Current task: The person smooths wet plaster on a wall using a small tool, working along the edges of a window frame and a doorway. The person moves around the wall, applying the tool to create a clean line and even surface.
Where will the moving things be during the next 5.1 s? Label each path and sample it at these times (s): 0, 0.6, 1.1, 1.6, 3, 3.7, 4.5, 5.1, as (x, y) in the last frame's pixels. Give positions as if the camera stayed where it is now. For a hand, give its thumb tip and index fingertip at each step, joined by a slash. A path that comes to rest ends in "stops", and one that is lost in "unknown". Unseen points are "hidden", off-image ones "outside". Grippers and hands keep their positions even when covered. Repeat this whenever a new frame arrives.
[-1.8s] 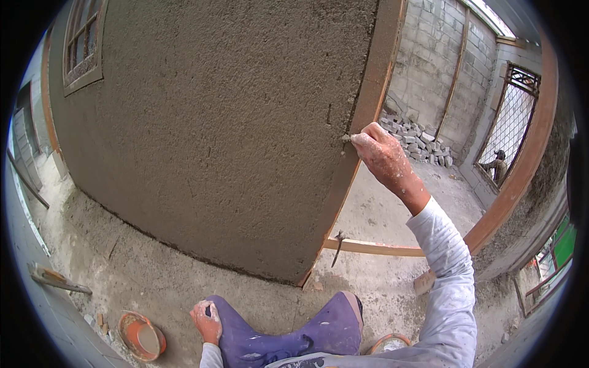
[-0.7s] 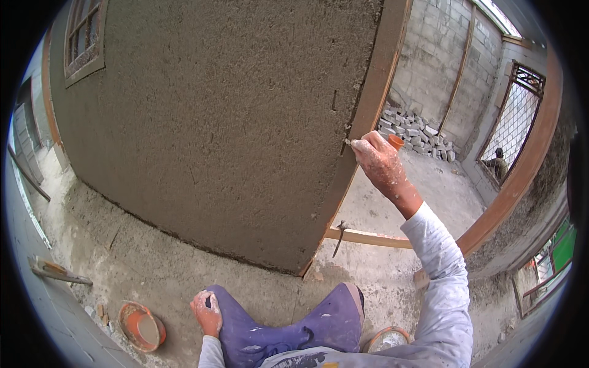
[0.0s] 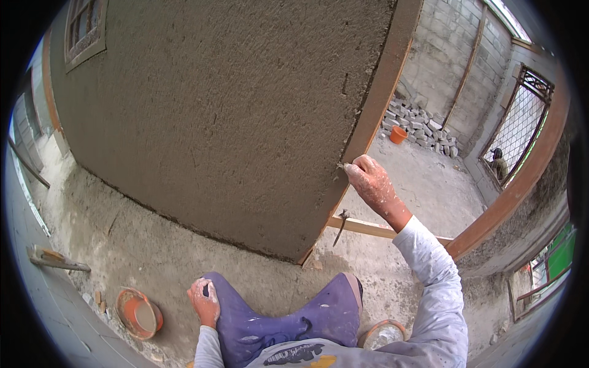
small plaster-coated scraping tool: (341, 166) (367, 106) (360, 117) (357, 130) (355, 132) (342, 162) (333, 184) (332, 185)
right hand: (351, 175)/(349, 168) (374, 116)/(376, 110) (371, 124)/(370, 117) (368, 136)/(367, 130) (365, 140)/(364, 134) (351, 173)/(350, 167) (342, 194)/(339, 187) (340, 193)/(338, 188)

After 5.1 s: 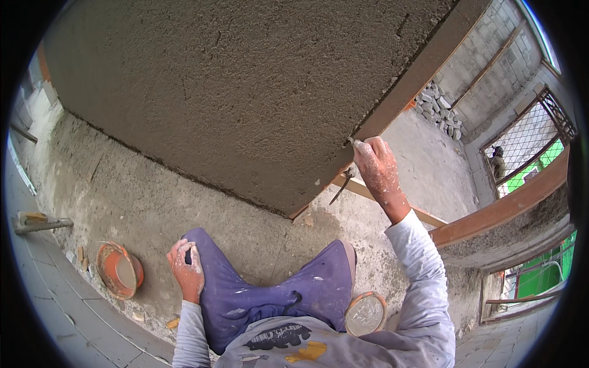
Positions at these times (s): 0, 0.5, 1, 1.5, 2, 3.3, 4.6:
small plaster-coated scraping tool: (351, 140) (360, 130) (383, 103) (379, 106) (361, 129) (338, 156) (327, 170)
right hand: (358, 152)/(358, 145) (364, 142)/(367, 136) (387, 116)/(390, 109) (381, 120)/(385, 113) (366, 140)/(369, 133) (342, 167)/(343, 161) (331, 177)/(331, 173)

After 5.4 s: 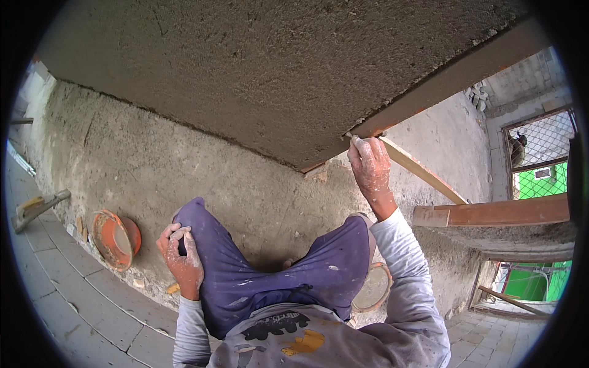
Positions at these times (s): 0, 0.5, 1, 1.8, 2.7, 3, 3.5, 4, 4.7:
small plaster-coated scraping tool: (350, 135) (346, 138) (335, 144) (344, 142) (346, 135) (365, 122) (357, 127) (348, 131) (342, 137)
right hand: (351, 144)/(354, 140) (347, 147)/(349, 142) (337, 154)/(339, 150) (345, 150)/(347, 146) (347, 144)/(350, 142) (363, 134)/(366, 131) (354, 138)/(358, 134) (348, 141)/(351, 138) (339, 148)/(342, 144)

